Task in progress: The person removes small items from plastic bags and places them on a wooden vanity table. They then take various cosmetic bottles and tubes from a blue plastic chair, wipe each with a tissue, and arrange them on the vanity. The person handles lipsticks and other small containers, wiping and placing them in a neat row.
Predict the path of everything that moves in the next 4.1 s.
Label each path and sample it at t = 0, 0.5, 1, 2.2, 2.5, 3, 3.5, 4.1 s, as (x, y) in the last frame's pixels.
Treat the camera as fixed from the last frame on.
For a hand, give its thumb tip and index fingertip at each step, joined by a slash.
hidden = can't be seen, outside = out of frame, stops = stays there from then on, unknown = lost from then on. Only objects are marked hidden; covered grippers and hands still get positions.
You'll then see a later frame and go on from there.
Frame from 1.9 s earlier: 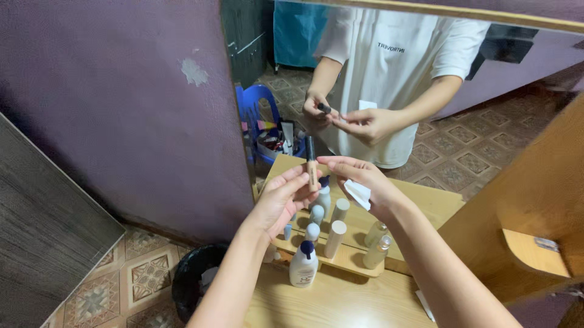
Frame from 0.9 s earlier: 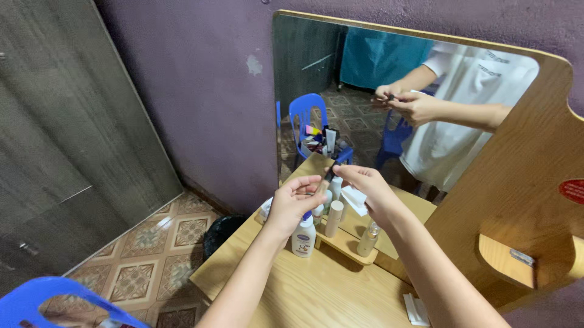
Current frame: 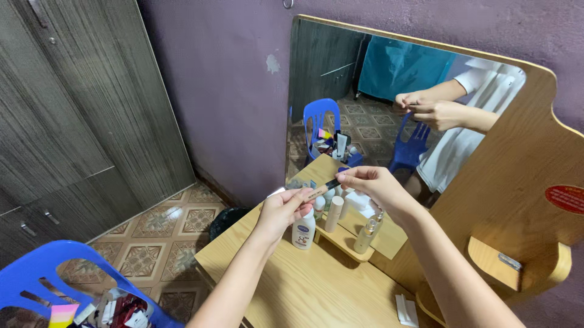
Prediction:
beige concealer tube with black cap: (323, 189) (317, 188) (325, 201) (324, 208) (324, 209) hidden hidden hidden
white tissue: (359, 202) (348, 199) (336, 214) hidden hidden (274, 196) (165, 261) (134, 284)
left hand: (306, 191)/(313, 193) (295, 188)/(302, 190) (298, 194)/(306, 200) (312, 204)/(315, 211) (310, 205)/(314, 212) (265, 193)/(269, 196) (154, 257)/(162, 254) (93, 314)/(101, 316)
right hand: (341, 179)/(338, 180) (332, 180)/(335, 176) (328, 200)/(328, 197) (327, 210)/(332, 207) (325, 203)/(331, 202) (275, 194)/(273, 192) (168, 250)/(167, 250) (128, 283)/(132, 283)

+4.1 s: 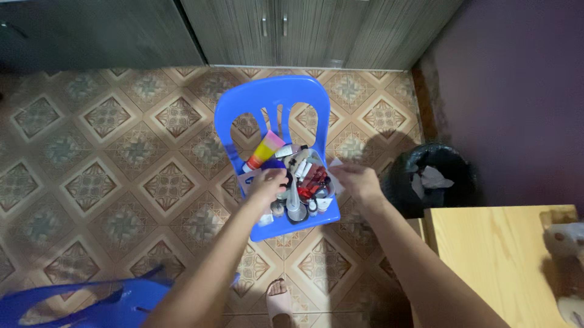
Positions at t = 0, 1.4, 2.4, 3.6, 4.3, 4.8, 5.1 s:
white tissue: (336, 176) (310, 206) (317, 181) hidden (333, 172) (397, 176) (496, 154)
red lip gloss with silver cap: hidden hidden hidden hidden hidden (369, 148) (447, 127)
mauve lipstick tube: hidden hidden hidden (310, 140) (295, 145) (360, 146) (428, 123)
bright red lip tint tube: hidden hidden (309, 161) (305, 145) (327, 146) (350, 147) (418, 133)
dark red lip tint tube: hidden hidden (304, 159) (297, 138) (287, 143) (343, 136) (402, 124)
left hand: (284, 172)/(284, 174) (310, 179)/(304, 176) (313, 166)/(307, 167) (311, 134)/(312, 134) (302, 141)/(302, 142) (368, 149)/(366, 142) (444, 121)/(442, 123)
right hand: (333, 172)/(333, 171) (314, 197)/(314, 202) (307, 167)/(308, 167) (300, 192)/(301, 186) (309, 159)/(305, 159) (378, 138)/(373, 141) (512, 151)/(501, 142)

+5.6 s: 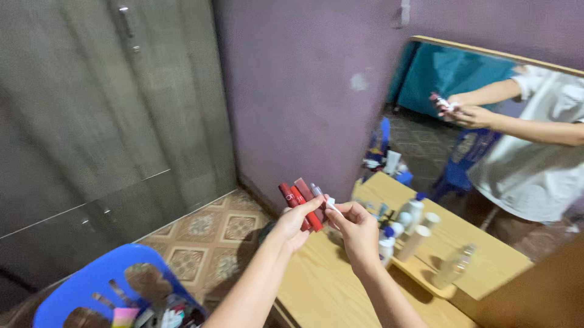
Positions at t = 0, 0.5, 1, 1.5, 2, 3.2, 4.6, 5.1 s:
white tissue: (331, 204) (402, 224) (423, 223) (438, 232) (464, 223) (470, 209) (501, 227) (488, 207)
red lip gloss with silver cap: (318, 193) (396, 211) (426, 227) (445, 225) (456, 219) (475, 227) (499, 214) (470, 180)
mauve lipstick tube: (308, 196) (378, 211) (405, 230) (419, 225) (431, 220) (441, 221) (447, 226) (426, 192)
bright red lip tint tube: (306, 208) (374, 224) (396, 235) (409, 231) (420, 226) (430, 228) (435, 235) (415, 203)
dark red lip tint tube: (292, 202) (360, 217) (384, 228) (396, 222) (405, 218) (417, 218) (422, 224) (399, 192)
left hand: (319, 196)/(323, 194) (392, 213)/(389, 211) (417, 229)/(407, 224) (435, 227)/(426, 224) (445, 220)/(432, 213) (461, 225)/(446, 213) (467, 228)/(455, 212) (450, 200)/(424, 179)
right hand: (331, 209)/(331, 209) (407, 234)/(404, 231) (435, 226)/(429, 219) (447, 231)/(440, 226) (475, 227)/(467, 217) (478, 213)/(471, 205) (505, 199)/(488, 194) (483, 177)/(452, 167)

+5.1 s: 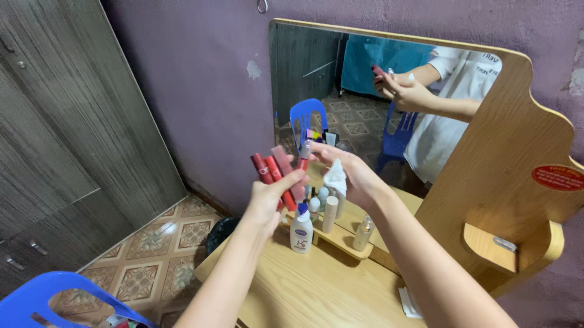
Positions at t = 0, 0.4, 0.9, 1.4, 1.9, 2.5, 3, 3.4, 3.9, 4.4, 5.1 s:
white tissue: (335, 178) (327, 185) (341, 207) (368, 246) hidden hidden hidden (360, 244) (352, 239) (352, 238) (310, 219)
red lip gloss with silver cap: (304, 157) (291, 173) (305, 202) (345, 227) (347, 238) (353, 245) (351, 242) (341, 236) stops
mauve lipstick tube: (288, 172) (279, 181) (275, 197) hidden hidden hidden hidden hidden hidden hidden (302, 234)
bright red lip tint tube: (280, 183) (271, 190) (268, 200) hidden hidden hidden hidden hidden hidden hidden (297, 242)
dark red lip tint tube: (266, 176) (258, 183) (260, 202) (297, 257) (301, 269) (299, 271) (299, 272) (299, 271) (298, 271) (299, 265) (287, 238)
tall beige cylindrical bottle: (329, 214) (329, 214) (329, 214) (329, 214) (329, 214) (329, 214) (329, 214) (328, 212) (321, 209) (320, 206) (304, 186)
left hand: (300, 176)/(292, 162) (293, 184)/(284, 174) (281, 213)/(272, 206) (293, 269)/(300, 251) (299, 280)/(303, 264) (297, 282)/(301, 267) (295, 283)/(300, 267) (294, 281)/(300, 267) (295, 283)/(299, 265) (301, 280)/(298, 267) (298, 228)/(303, 229)
right hand: (325, 154)/(308, 148) (308, 160)/(300, 156) (319, 189)/(317, 191) (353, 232)/(356, 230) (363, 247)/(368, 246) (372, 248)/(375, 251) (372, 246)/(375, 249) (343, 236)/(356, 226) (337, 224)/(353, 225) (336, 225)/(356, 224) (318, 224)/(313, 216)

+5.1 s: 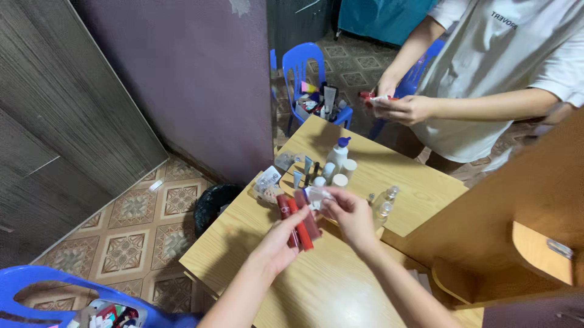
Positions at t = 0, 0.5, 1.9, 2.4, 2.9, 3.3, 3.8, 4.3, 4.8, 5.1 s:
white tissue: (317, 196) (300, 204) hidden hidden hidden hidden hidden hidden hidden hidden
mauve lipstick tube: (307, 214) (302, 220) (317, 220) (340, 224) (335, 209) (326, 207) (319, 205) (342, 209) (362, 218) (362, 222)
bright red lip tint tube: (300, 223) (290, 220) (303, 220) (284, 225) (305, 233) (297, 224) (291, 208) (279, 207) (278, 226) (278, 224)
dark red lip tint tube: (288, 219) (275, 213) (300, 203) (281, 208) (295, 220) (289, 210) (283, 202) (274, 204) (264, 217) (264, 217)
left hand: (303, 208)/(307, 206) (285, 197)/(294, 194) (324, 223)/(313, 216) (300, 217)/(301, 206) (319, 219)/(323, 216) (322, 228)/(316, 207) (316, 222)/(306, 201) (301, 214)/(295, 201) (281, 208)/(286, 203) (277, 211)/(281, 202)
right hand: (326, 202)/(320, 192) (310, 212)/(307, 203) (326, 200)/(325, 190) (347, 205)/(345, 198) (349, 184)/(337, 178) (345, 184)/(335, 175) (343, 187)/(334, 180) (354, 197)/(356, 190) (367, 218)/(372, 212) (369, 219)/(372, 216)

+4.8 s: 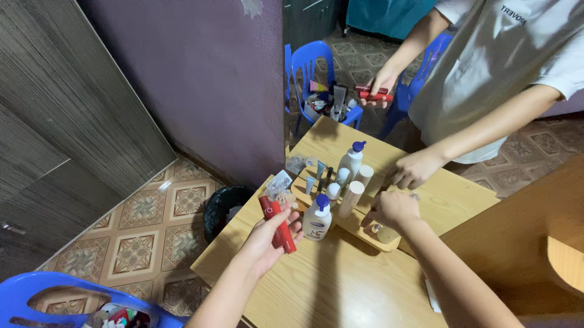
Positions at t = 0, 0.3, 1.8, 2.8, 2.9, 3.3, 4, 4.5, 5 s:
white tissue: hidden hidden (307, 196) (318, 212) (320, 209) (318, 203) (344, 195) (365, 180) (375, 191)
bright red lip tint tube: (284, 228) (284, 226) (306, 216) (291, 202) (292, 203) (292, 200) (316, 213) (325, 201) (336, 207)
dark red lip tint tube: (270, 219) (270, 219) (291, 210) (273, 203) (273, 203) (275, 201) (296, 202) (297, 207) (311, 204)
left hand: (287, 209)/(291, 204) (282, 213)/(286, 204) (293, 193)/(310, 194) (281, 186)/(289, 186) (280, 186)/(289, 186) (281, 182)/(295, 183) (325, 218)/(318, 205) (325, 221)/(320, 207) (333, 223)/(328, 209)
right hand: (372, 218)/(377, 212) (374, 219)/(376, 216) (316, 203)/(311, 191) (328, 215)/(319, 208) (326, 214)/(318, 207) (319, 200)/(318, 195) (324, 196)/(321, 190) (348, 176)/(340, 174) (352, 197)/(351, 192)

